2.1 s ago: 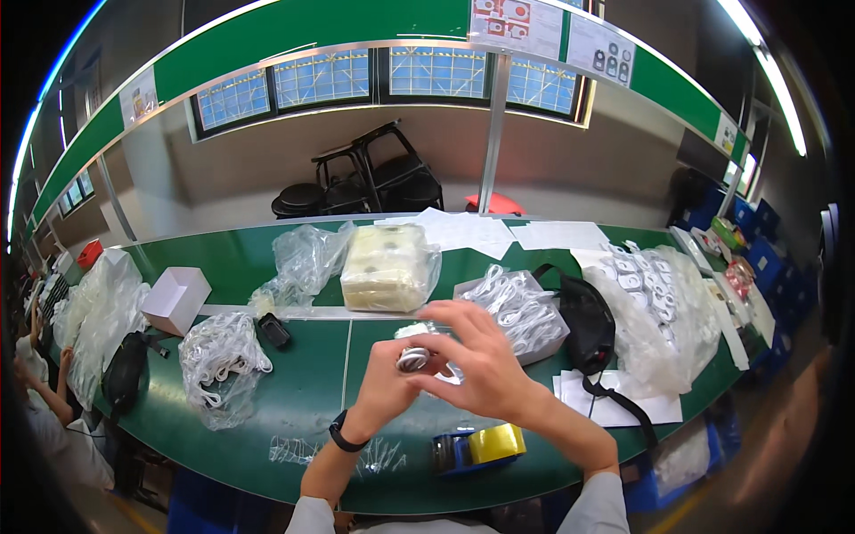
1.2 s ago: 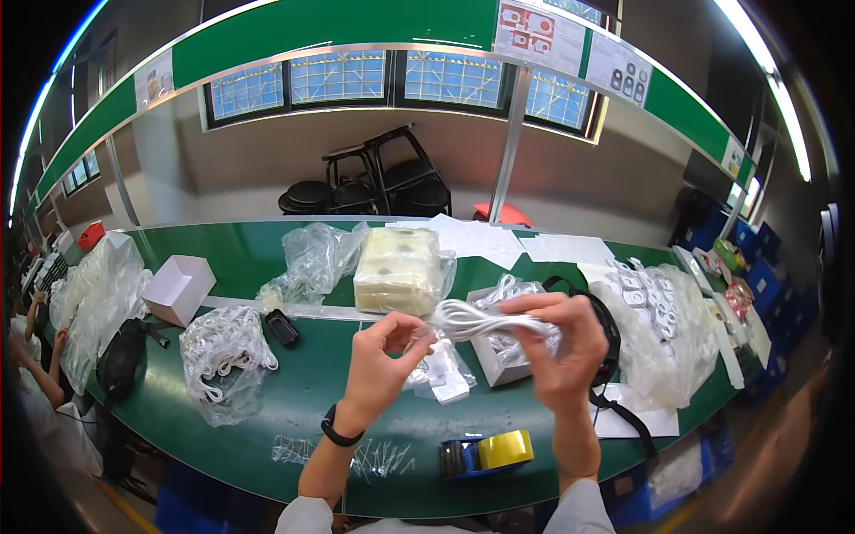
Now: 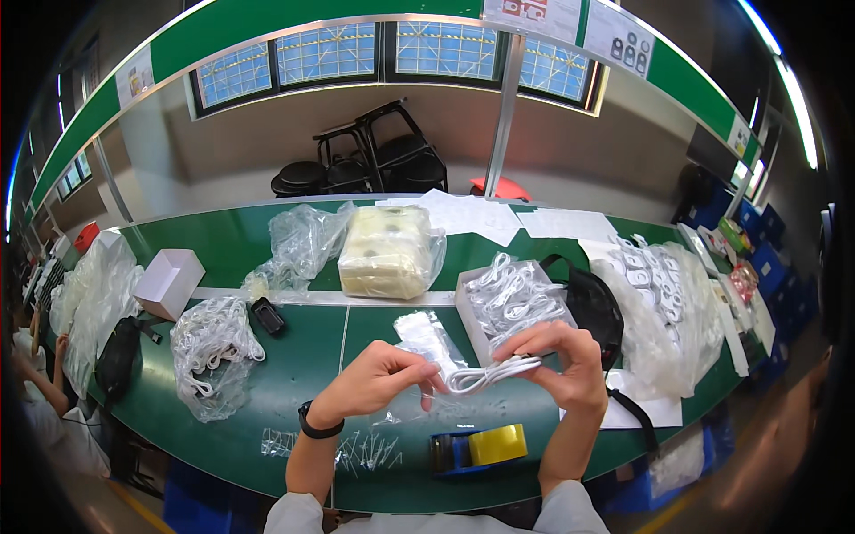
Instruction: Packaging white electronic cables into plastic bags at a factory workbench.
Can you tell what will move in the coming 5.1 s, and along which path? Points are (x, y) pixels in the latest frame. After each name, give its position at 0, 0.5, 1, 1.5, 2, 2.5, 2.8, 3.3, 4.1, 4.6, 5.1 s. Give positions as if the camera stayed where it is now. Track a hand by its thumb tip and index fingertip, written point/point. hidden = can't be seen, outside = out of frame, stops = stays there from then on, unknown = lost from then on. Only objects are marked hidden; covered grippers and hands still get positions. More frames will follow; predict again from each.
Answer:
coiled white cable: (492, 374) (481, 378) (465, 365) (450, 364) (459, 370) (473, 372) (469, 385) (453, 395) (442, 374) (440, 363) (324, 366)
small clear plastic bag: (412, 405) (413, 407) (421, 409) (412, 413) (427, 418) (423, 432) (412, 440) (435, 428) (443, 368) (441, 357) (321, 363)
left hand: (435, 369)/(441, 389) (439, 375)/(436, 386) (446, 369)/(458, 377) (448, 377)/(467, 351) (461, 404)/(476, 362) (454, 387)/(474, 388) (441, 403)/(476, 406) (456, 383)/(483, 387) (448, 344)/(465, 342) (434, 332)/(435, 328) (318, 330)/(317, 339)
right hand: (514, 371)/(523, 354) (503, 376)/(512, 361) (482, 363)/(487, 344) (469, 358)/(472, 341) (465, 362)/(459, 349) (487, 345)/(479, 332) (489, 358)/(480, 344) (477, 375)/(462, 355) (465, 340)/(465, 335) (470, 324)/(473, 323) (467, 324)/(466, 318)

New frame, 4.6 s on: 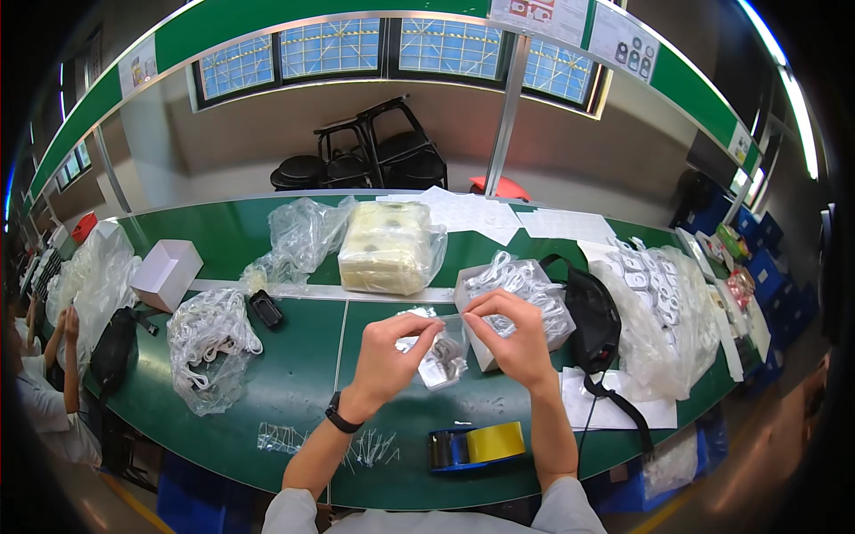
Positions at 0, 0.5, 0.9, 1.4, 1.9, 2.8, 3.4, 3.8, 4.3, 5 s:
coiled white cable: (442, 358) (323, 360) (312, 369) (312, 369) (312, 369) (312, 369) (313, 370) (527, 373) hidden hidden
small clear plastic bag: (444, 351) (320, 357) (308, 366) (308, 366) (308, 366) (308, 366) (308, 371) (519, 369) hidden hidden
coiled white cable: hidden hidden hidden hidden (221, 357) (307, 303) (311, 298) (308, 293) (334, 302) (292, 301)
small clear plastic bag: (384, 355) (384, 355) (384, 355) (387, 356) (391, 363) (351, 342) (350, 341) (343, 347) (360, 354) (334, 315)
left hand: (435, 328)/(436, 324) (317, 324)/(316, 333) (216, 348)/(211, 347) (218, 350)/(210, 334) (230, 347)/(219, 340) (334, 295)/(334, 299) (338, 294)/(336, 299) (333, 287)/(333, 294) (366, 296)/(364, 303) (314, 278)/(320, 287)
right hand: (471, 320)/(475, 320) (468, 320)/(467, 315) (435, 341)/(435, 334) (404, 362)/(405, 357) (397, 353)/(408, 351) (334, 391)/(344, 381) (337, 390)/(327, 368) (534, 389)/(528, 363) (447, 362)/(450, 341) (415, 316)/(422, 289)

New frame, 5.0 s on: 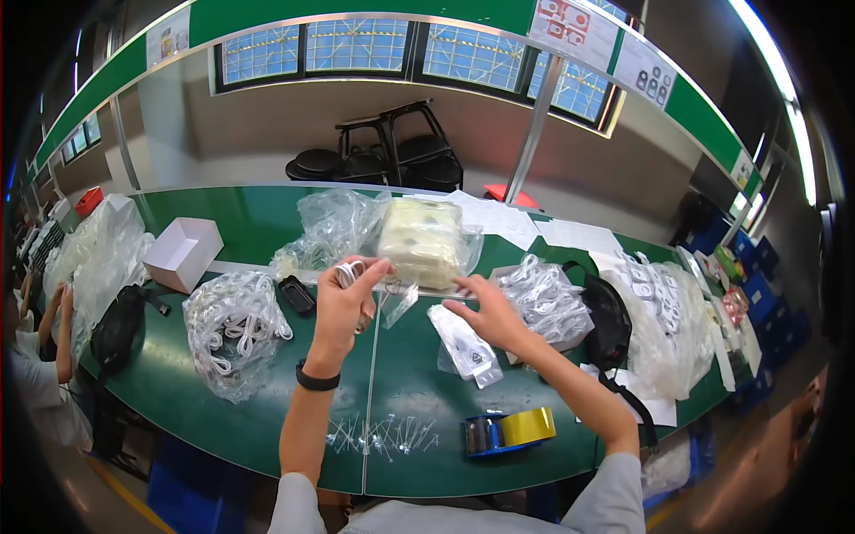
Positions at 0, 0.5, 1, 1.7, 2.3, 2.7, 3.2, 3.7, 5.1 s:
coiled white cable: (351, 283) (346, 292) (382, 296) (415, 311) (423, 314) (429, 316) (487, 277) (496, 289) (455, 328)
small clear plastic bag: (397, 299) (409, 292) (441, 295) (453, 316) (440, 328) (433, 335) (425, 343) (434, 343) (436, 356)
left hand: (378, 262)/(381, 272) (366, 261)/(370, 266) (417, 289)/(421, 275) (449, 303)/(447, 307) (429, 313)/(432, 303) (437, 314)/(436, 308) (440, 306)/(437, 301) (445, 307)/(452, 317) (457, 322)/(468, 323)
right hand: (455, 309)/(461, 283) (448, 306)/(439, 308) (486, 304)/(478, 299) (464, 332)/(458, 305) (426, 320)/(437, 307) (429, 325)/(438, 316) (502, 286)/(509, 280) (519, 294)/(522, 284) (476, 316)/(465, 297)

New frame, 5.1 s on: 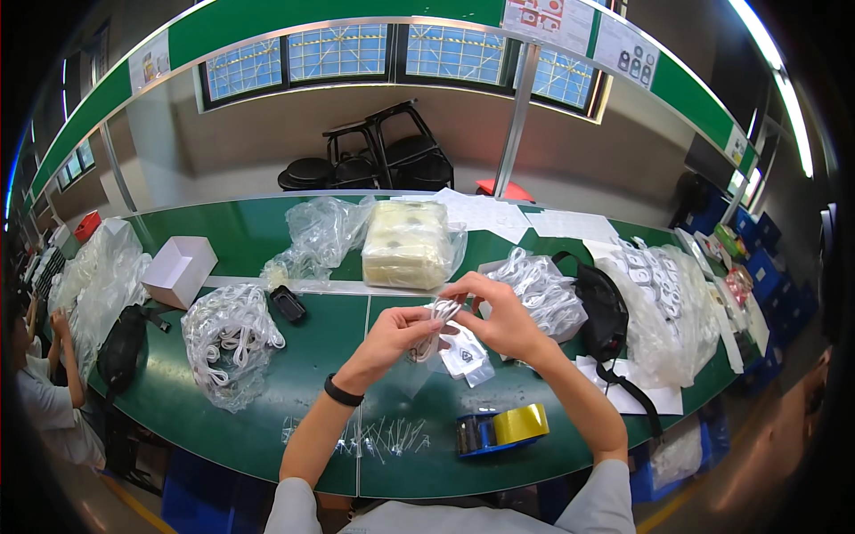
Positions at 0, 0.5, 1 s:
small clear plastic bag: (419, 358) (426, 354) (443, 342)
left hand: (437, 322)/(450, 323) (435, 322)/(446, 314) (446, 339)/(452, 321)
right hand: (455, 316)/(443, 298) (444, 331)/(437, 281) (431, 354)/(424, 341)

